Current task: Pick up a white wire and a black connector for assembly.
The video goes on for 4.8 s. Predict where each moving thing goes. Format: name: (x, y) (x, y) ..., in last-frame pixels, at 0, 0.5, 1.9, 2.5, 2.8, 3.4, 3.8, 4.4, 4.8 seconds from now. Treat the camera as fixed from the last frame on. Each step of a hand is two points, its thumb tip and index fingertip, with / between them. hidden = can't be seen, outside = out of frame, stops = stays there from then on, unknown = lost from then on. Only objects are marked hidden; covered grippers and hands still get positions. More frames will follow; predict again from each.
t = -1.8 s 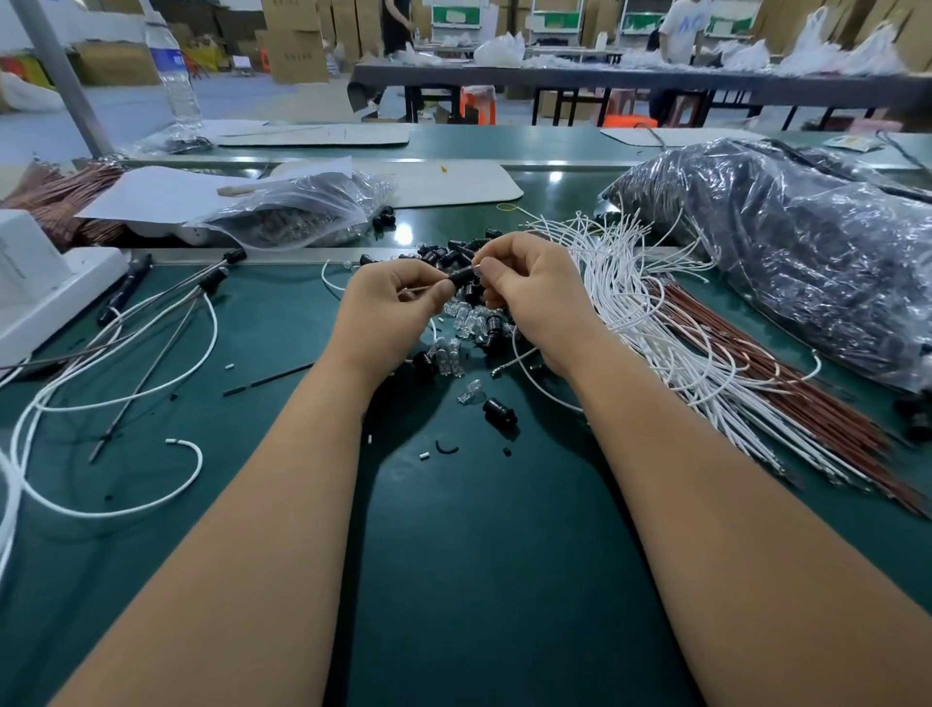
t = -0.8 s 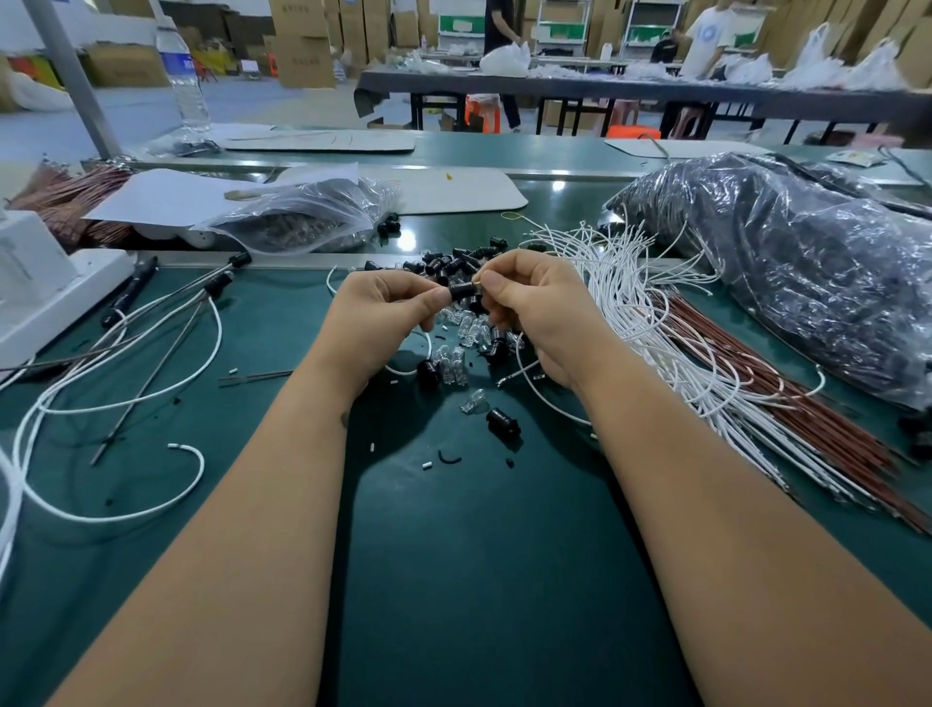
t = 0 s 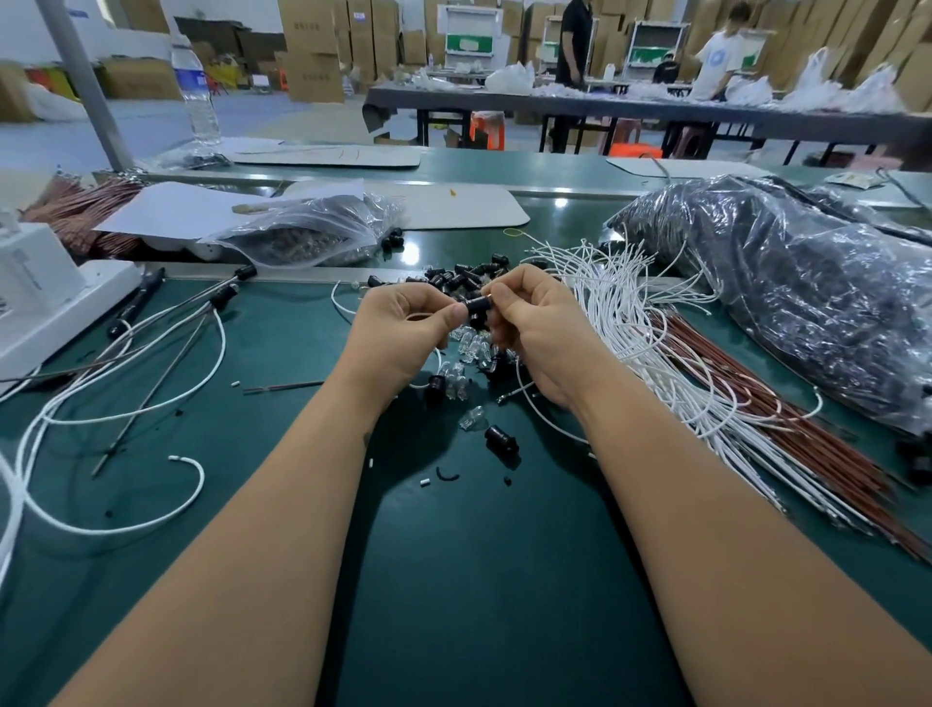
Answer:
black connector with white and brown wires: (476, 305) (469, 283) (469, 286) (474, 291) (476, 299) (473, 310) (472, 310) (466, 304) (478, 305)
left hand: (466, 308)/(465, 321) (450, 293)/(465, 288) (449, 295)/(461, 294) (455, 296)/(465, 302) (463, 305)/(468, 311) (464, 316)/(459, 327) (462, 314)/(460, 326) (455, 306)/(452, 322) (463, 313)/(461, 323)
right hand: (493, 291)/(487, 299) (521, 273)/(515, 277) (507, 272)/(499, 269) (499, 284)/(490, 282) (495, 292)/(487, 292) (487, 301)/(487, 305) (486, 302)/(491, 311) (484, 295)/(487, 305) (496, 287)/(483, 294)

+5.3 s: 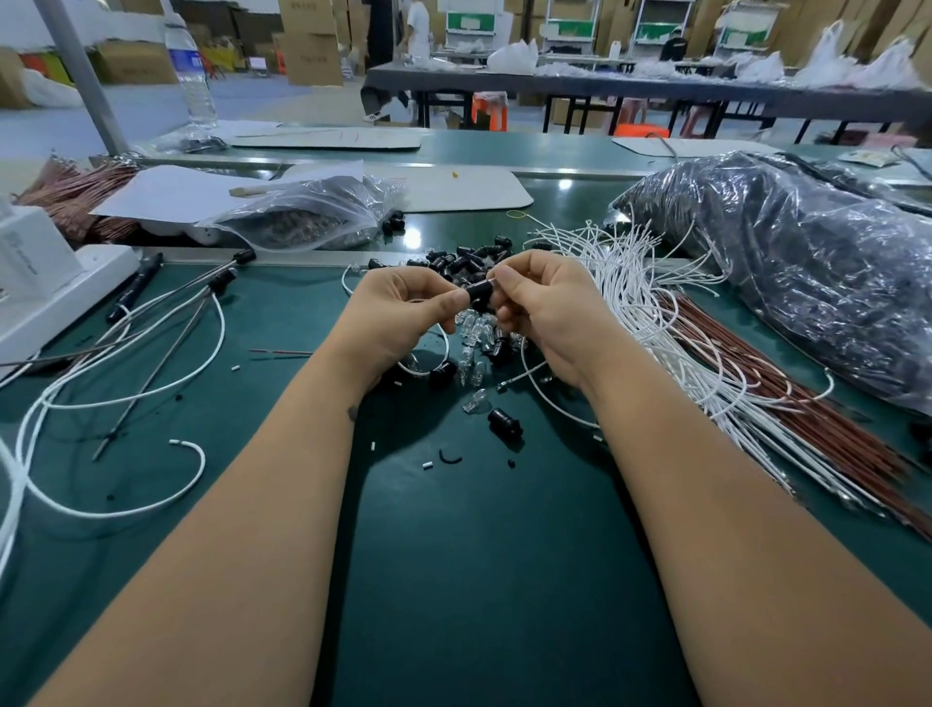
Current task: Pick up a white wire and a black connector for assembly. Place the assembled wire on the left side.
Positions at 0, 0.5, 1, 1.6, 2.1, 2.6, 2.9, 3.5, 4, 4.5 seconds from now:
black connector with white and brown wires: (478, 292) (476, 281) (476, 293) (473, 276) (487, 242) (223, 141) (190, 284) (219, 278) stops
left hand: (466, 295)/(464, 305) (465, 288)/(462, 298) (466, 299)/(462, 307) (459, 280)/(460, 290) (449, 256)/(470, 264) (168, 149)/(200, 184) (152, 303)/(172, 305) (459, 265)/(485, 272) (466, 289)/(495, 290) (449, 289)/(480, 284)
right hand: (497, 274)/(489, 280) (493, 269)/(492, 277) (488, 279)/(490, 288) (489, 263)/(483, 275) (510, 235)/(505, 231) (489, 259)/(483, 261) (497, 272)/(484, 278) (617, 258)/(613, 261) (622, 305)/(621, 310) (628, 270)/(629, 273)

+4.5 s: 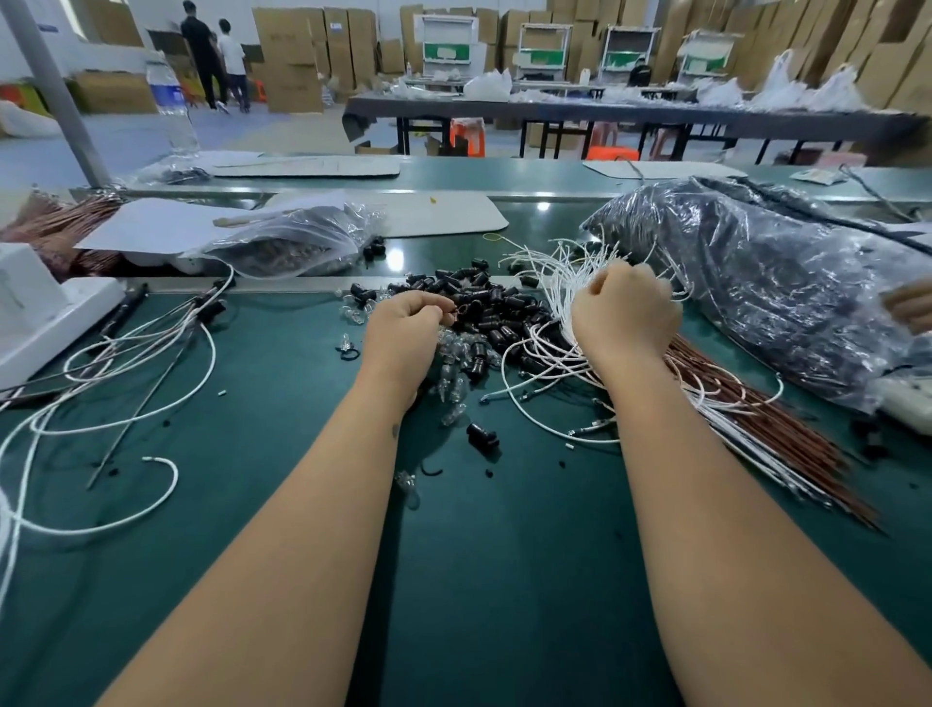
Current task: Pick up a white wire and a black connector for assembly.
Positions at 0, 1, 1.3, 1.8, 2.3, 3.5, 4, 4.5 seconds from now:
black connector: (424, 392) (424, 392) (424, 392) (425, 390) (412, 306) (431, 294) (448, 303) (460, 314)
white wire: hidden (491, 273) (469, 294) (623, 265) (456, 295) (461, 295) (469, 304) (453, 303)
left hand: (431, 312)/(460, 307) (432, 292)/(440, 284) (449, 290)/(451, 284) (441, 399)/(440, 384) (417, 328)/(419, 293) (422, 301)/(418, 283) (440, 320)/(434, 288) (448, 321)/(446, 290)
right hand: (597, 289)/(598, 292) (618, 283)/(602, 244) (491, 282)/(481, 296) (531, 270)/(522, 289) (477, 286)/(468, 280) (472, 297)/(463, 300) (468, 307)/(461, 261) (461, 321)/(454, 311)

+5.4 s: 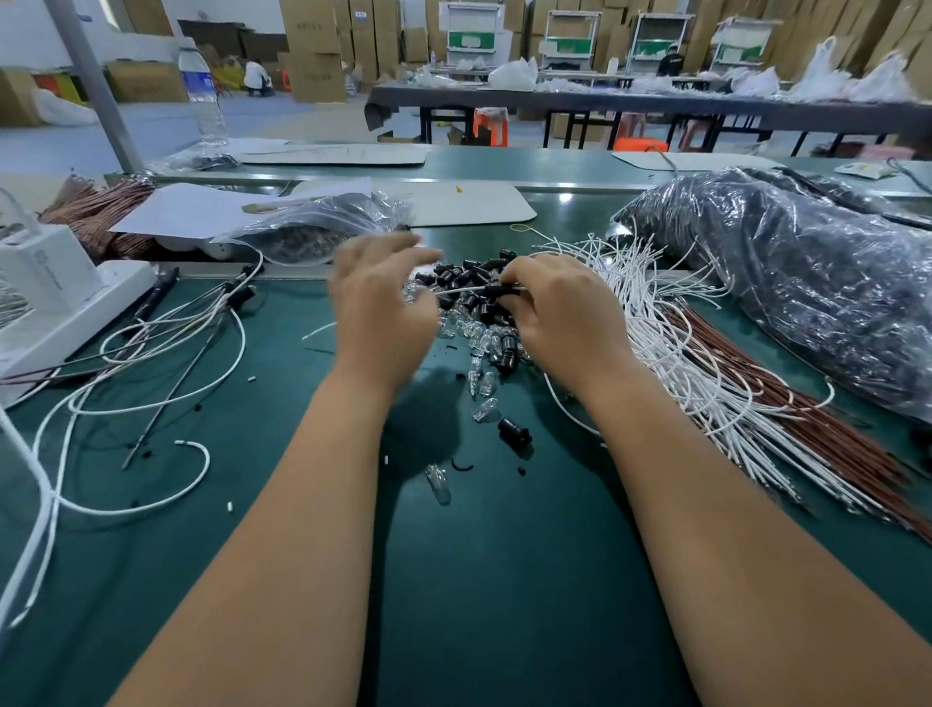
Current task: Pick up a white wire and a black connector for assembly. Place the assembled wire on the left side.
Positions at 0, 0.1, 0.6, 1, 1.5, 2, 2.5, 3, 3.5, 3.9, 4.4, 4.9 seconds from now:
black connector: (495, 290) (489, 290) (492, 286) (493, 291) (456, 279) (451, 268) (482, 276) (493, 286) (486, 281) (487, 272) (512, 305) (517, 311)
white wire: (454, 292) (330, 341) (309, 359) (298, 369) (286, 364) (286, 365) (287, 372) (292, 380) (269, 394) (277, 392) (323, 390) (323, 398)
left hand: (414, 291)/(435, 257) (463, 295)/(471, 286) (458, 290)/(485, 278) (439, 288)/(457, 275) (441, 281)/(451, 283) (436, 275)/(446, 269) (463, 277)/(472, 273) (476, 292)/(478, 292) (471, 288)/(467, 291) (475, 273)/(481, 275) (521, 307)/(522, 315) (516, 308)/(515, 319)
right hand: (506, 292)/(504, 279) (497, 289)/(497, 280) (505, 290)/(498, 282) (503, 288)/(500, 285) (512, 284)/(509, 280) (517, 267)/(509, 270) (504, 270)/(497, 278) (515, 272)/(511, 288) (509, 269)/(491, 277) (498, 266)/(490, 266) (714, 323)/(734, 308) (721, 319)/(710, 321)

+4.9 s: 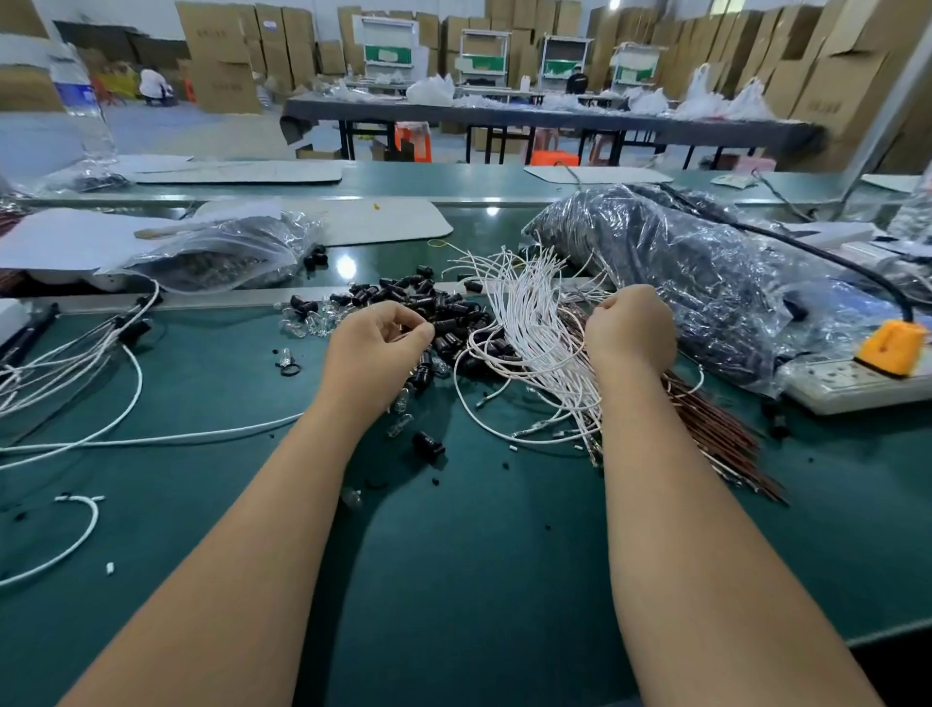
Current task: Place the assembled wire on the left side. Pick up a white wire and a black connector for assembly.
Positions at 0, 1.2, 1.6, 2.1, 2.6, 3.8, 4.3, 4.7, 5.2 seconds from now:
black connector: (430, 327) (368, 283) (375, 287) (387, 301) (390, 299) (396, 291) (420, 281) (392, 302) (388, 295)
white wire: (233, 431) (179, 448) (170, 451) (164, 452) (161, 450) (170, 448) (157, 407) (209, 393) (201, 398)
brown wire: (597, 306) (477, 259) (461, 271) (499, 237) (508, 241) (459, 271) (341, 302) (259, 372) (240, 391)
left hand: (428, 324)/(428, 335) (353, 284)/(352, 295) (362, 290)/(359, 305) (375, 306)/(379, 308) (376, 304)/(378, 308) (383, 311)/(387, 305) (261, 347)/(270, 330) (382, 309)/(387, 306) (365, 302)/(368, 296)
right hand: (615, 321)/(607, 323) (429, 275)/(419, 269) (427, 280)/(419, 285) (444, 265)/(438, 271) (458, 259)/(450, 266) (415, 289)/(404, 283) (427, 286)/(425, 281) (397, 303)/(395, 300) (421, 274)/(420, 289)

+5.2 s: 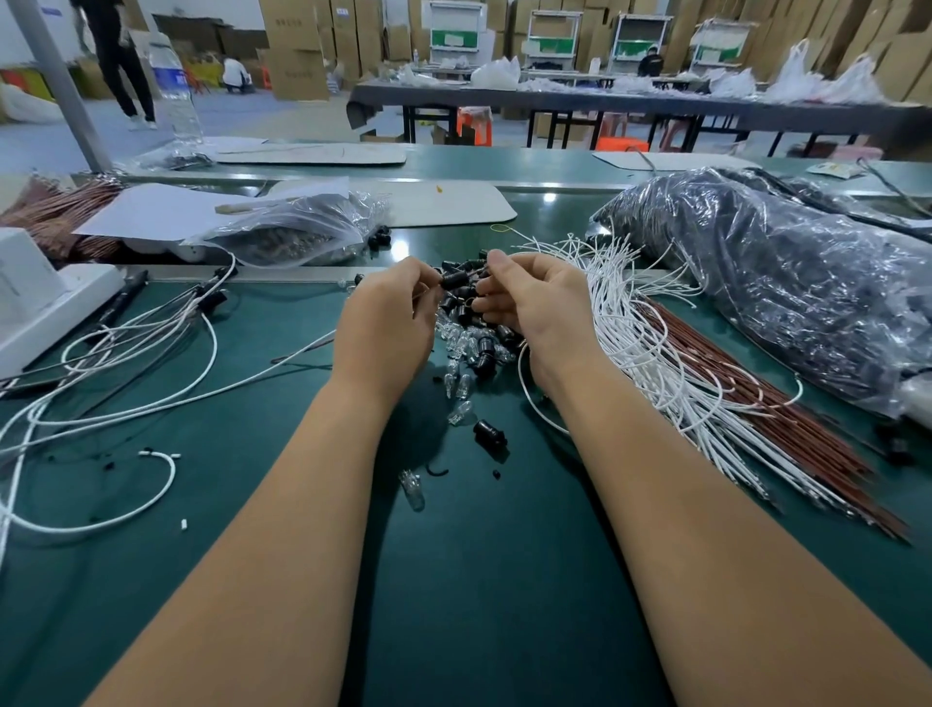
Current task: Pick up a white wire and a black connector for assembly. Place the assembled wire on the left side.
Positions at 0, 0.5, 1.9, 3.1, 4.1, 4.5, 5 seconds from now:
black connector: (454, 277) (466, 283) (467, 285) (464, 291) (456, 299) (462, 288) (522, 244)
white wire: (269, 369) (258, 386) (240, 396) (245, 402) (243, 402) (249, 398) (250, 393)
brown wire: (306, 364) (310, 371) (288, 380) (289, 388) (287, 389) (292, 386) (459, 267)
left hand: (431, 283)/(433, 278) (451, 294)/(453, 300) (443, 309)/(463, 298) (455, 304)/(462, 311) (441, 307)/(450, 318) (449, 294)/(459, 304) (404, 292)/(414, 306)
right hand: (490, 257)/(488, 272) (487, 274)/(484, 277) (472, 290)/(477, 292) (491, 275)/(477, 281) (470, 281)/(476, 298) (475, 270)/(477, 287) (533, 249)/(545, 220)

